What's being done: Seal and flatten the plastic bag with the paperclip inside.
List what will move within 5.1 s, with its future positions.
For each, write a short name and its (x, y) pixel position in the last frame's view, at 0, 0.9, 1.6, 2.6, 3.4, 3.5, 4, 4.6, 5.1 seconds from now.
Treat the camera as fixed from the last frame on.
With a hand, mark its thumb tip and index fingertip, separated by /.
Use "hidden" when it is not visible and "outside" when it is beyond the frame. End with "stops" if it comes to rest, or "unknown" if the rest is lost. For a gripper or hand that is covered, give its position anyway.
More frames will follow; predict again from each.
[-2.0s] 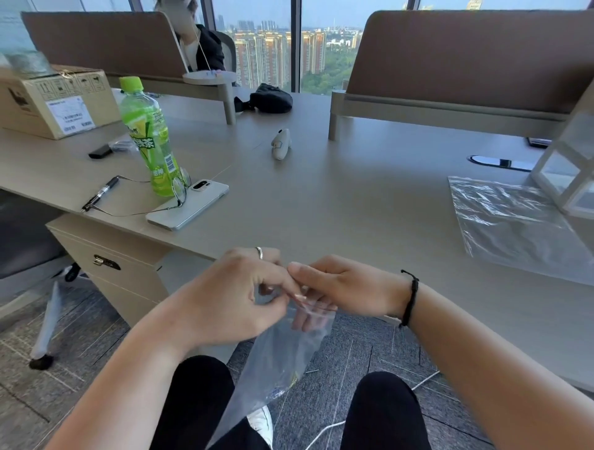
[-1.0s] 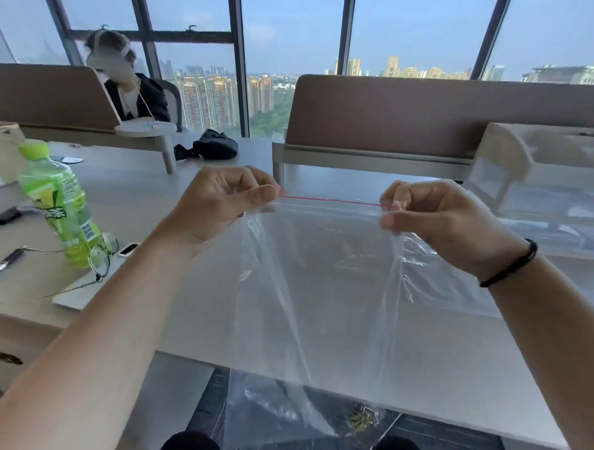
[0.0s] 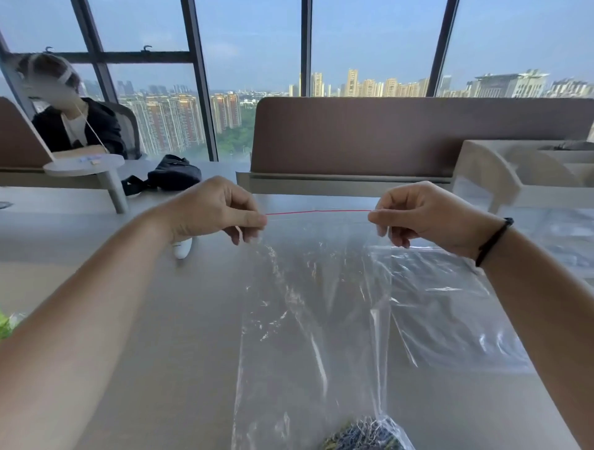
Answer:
clear zip bag with paperclips: (316, 339) (335, 334) (355, 276) (305, 347) (304, 342) (303, 341) (304, 343) (307, 345) (303, 355)
left hand: (267, 221)/(260, 230) (261, 206)/(259, 207) (227, 121)/(221, 101) (296, 299)/(296, 273) (316, 336)/(308, 301) (326, 354)/(309, 306) (320, 366)/(315, 309) (307, 320)/(300, 296) (299, 292)/(294, 268)
right hand: (369, 217)/(377, 227) (428, 210)/(435, 203) (558, 150)/(558, 117) (301, 312)/(305, 288) (304, 326)/(313, 287) (307, 324)/(313, 288) (289, 358)/(288, 315) (314, 316)/(312, 335) (294, 288)/(297, 272)

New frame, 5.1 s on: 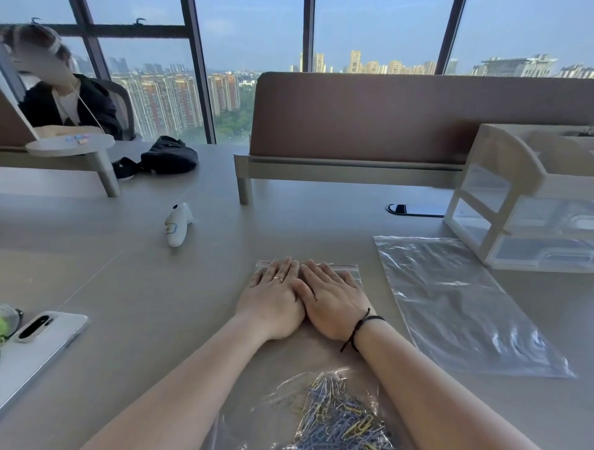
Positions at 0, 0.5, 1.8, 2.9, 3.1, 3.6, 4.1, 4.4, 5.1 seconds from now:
left hand: (300, 286)/(295, 259) (305, 289)/(301, 260) (276, 268)/(274, 263) (260, 262)/(265, 265) (270, 261)/(270, 266) (277, 277)/(279, 281) (277, 270)/(280, 277) (262, 276)/(269, 277) (258, 251)/(255, 259)
right hand: (296, 281)/(298, 264) (298, 281)/(306, 264) (340, 271)/(344, 268) (338, 281)/(339, 256) (341, 282)/(334, 266) (338, 275)/(331, 276) (330, 267)/(344, 286) (329, 276)/(332, 284) (345, 265)/(347, 268)

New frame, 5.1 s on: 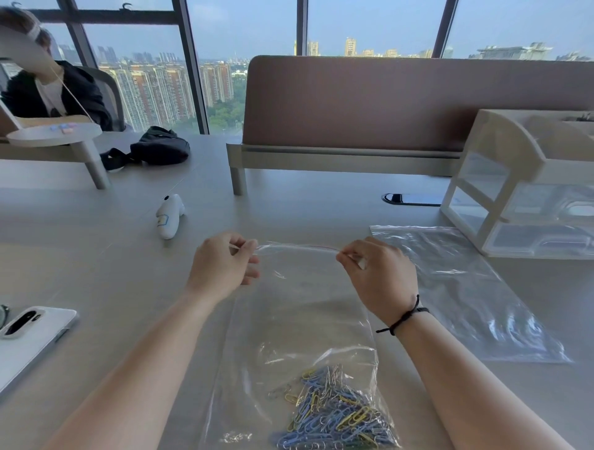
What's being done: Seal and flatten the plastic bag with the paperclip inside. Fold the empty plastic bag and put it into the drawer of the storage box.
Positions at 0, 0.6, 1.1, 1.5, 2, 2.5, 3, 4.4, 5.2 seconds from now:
clear zip bag with paperclips: (299, 339) (266, 281) (259, 273) (244, 271) stops
empty clear plastic bag: (457, 290) (457, 290) (457, 290) (457, 290) (452, 289) (458, 278) (464, 285) (441, 278) (446, 273)
left hand: (252, 241)/(249, 250) (280, 266)/(239, 211) (292, 282)/(285, 251) (336, 301)/(326, 262) (454, 350)/(452, 341) (437, 302)/(431, 301) (431, 314)/(428, 316) (456, 313)/(440, 294) (412, 279)/(419, 276)
right hand: (341, 254)/(343, 257) (300, 298)/(304, 248) (274, 318)/(289, 273) (429, 293)/(431, 265) (507, 331)/(511, 327) (510, 338)/(501, 322) (528, 326)/(528, 338) (485, 255)/(497, 249) (493, 273)/(496, 281)

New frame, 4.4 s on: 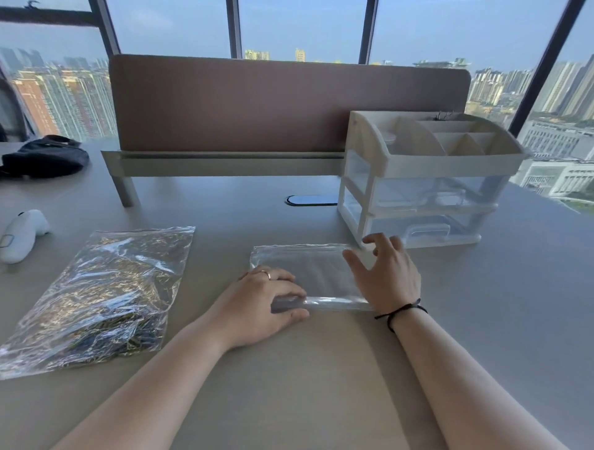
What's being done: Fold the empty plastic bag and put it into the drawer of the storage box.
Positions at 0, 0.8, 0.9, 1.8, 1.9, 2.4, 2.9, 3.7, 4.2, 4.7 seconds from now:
empty clear plastic bag: (311, 276) (311, 271) (312, 266) (314, 277) (319, 276) (368, 266) (418, 216) (432, 239) (438, 253) (419, 236)
clear plastic storage box drawer: (420, 226) (420, 226) (420, 226) (420, 226) (420, 226) (415, 228) (426, 242) (447, 253) (445, 253) (431, 241)
left hand: (309, 312)/(306, 294) (277, 281)/(283, 278) (270, 268)/(275, 270) (292, 265)/(261, 221) (298, 274)/(290, 239) (344, 273)/(343, 258) (402, 219)/(406, 201) (440, 269)/(420, 252) (430, 269)/(417, 244) (385, 245)/(373, 235)
right hand: (347, 250)/(362, 244) (348, 268)/(351, 275) (353, 262)/(357, 267) (351, 268)/(363, 243) (356, 264)/(370, 239) (465, 220)/(431, 232) (494, 250)/(453, 254) (477, 269)/(468, 274) (476, 268)/(468, 271) (456, 246)/(449, 249)

